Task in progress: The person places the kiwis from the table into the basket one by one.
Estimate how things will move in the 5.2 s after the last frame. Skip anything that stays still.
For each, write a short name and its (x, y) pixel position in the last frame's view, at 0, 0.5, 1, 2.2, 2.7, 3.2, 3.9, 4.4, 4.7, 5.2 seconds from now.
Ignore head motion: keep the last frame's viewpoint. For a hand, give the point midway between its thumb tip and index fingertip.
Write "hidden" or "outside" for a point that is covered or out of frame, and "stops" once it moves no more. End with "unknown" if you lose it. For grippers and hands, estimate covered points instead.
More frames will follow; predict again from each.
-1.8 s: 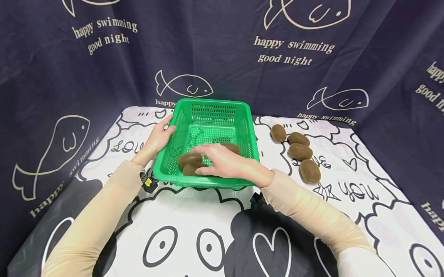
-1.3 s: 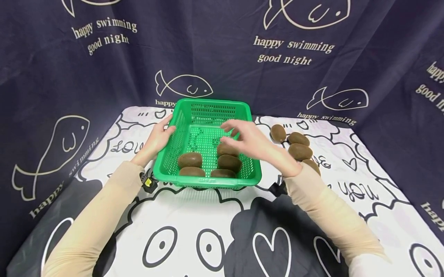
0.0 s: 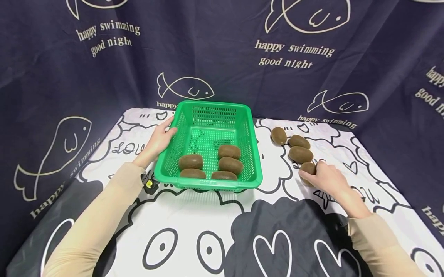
brown kiwi: (308, 172) (307, 170) (302, 166) (278, 151) (269, 146) (259, 140) (238, 141) (225, 144) (220, 148) (215, 150)
right hand: (312, 175) (312, 173) (306, 167) (282, 149) (274, 144) (263, 139) (243, 140) (229, 144) (223, 148) (217, 152)

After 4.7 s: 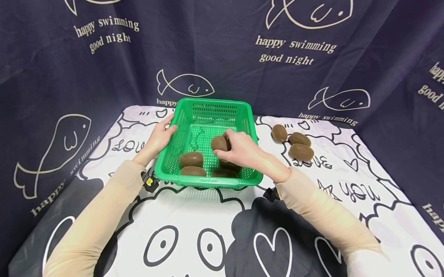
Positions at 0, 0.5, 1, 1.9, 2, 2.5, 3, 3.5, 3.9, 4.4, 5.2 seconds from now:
brown kiwi: (220, 145) (215, 148) (210, 157) stops
brown kiwi: (279, 133) (279, 133) (279, 133) (278, 131) (277, 131) (276, 131) (275, 131) (273, 130) (272, 126) (268, 123) (256, 123)
right hand: (223, 146) (217, 150) (216, 150) (279, 124) (280, 125) (281, 131) (280, 132) (277, 129) (275, 125) (271, 121) (258, 121)

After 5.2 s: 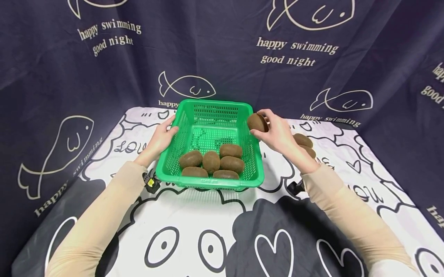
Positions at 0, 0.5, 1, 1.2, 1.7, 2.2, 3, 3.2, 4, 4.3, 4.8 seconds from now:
brown kiwi: (257, 125) (245, 133) (237, 142) (235, 144) (231, 146) (223, 147) stops
brown kiwi: (309, 152) (309, 152) (309, 152) (309, 152) (309, 152) (309, 152) (309, 152) (293, 151) (296, 154) (294, 153) (287, 149)
right hand: (259, 122) (246, 130) (236, 142) (235, 144) (231, 146) (229, 138) (293, 137) (299, 147) (304, 154) (303, 154) (295, 149)

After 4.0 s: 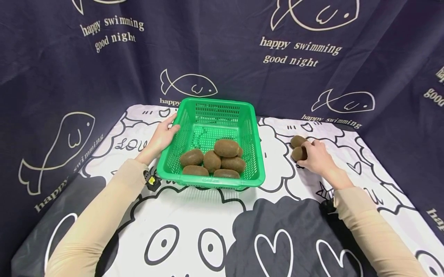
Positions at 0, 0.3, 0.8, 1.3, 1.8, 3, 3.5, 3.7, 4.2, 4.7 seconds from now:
brown kiwi: (299, 154) (297, 153) (290, 149) (280, 144) (273, 135) (244, 131) (242, 131) (242, 131) (200, 135) (200, 135)
right hand: (305, 155) (304, 155) (296, 150) (286, 144) (278, 137) (247, 131) (245, 132) (245, 131) (257, 123) (291, 134)

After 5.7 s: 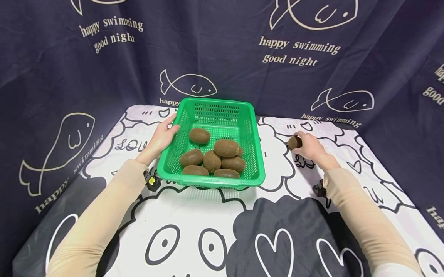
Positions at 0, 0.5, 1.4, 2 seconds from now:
brown kiwi: (295, 142) (289, 140) (273, 133) (265, 130)
right hand: (299, 142) (291, 139) (273, 134) (263, 130)

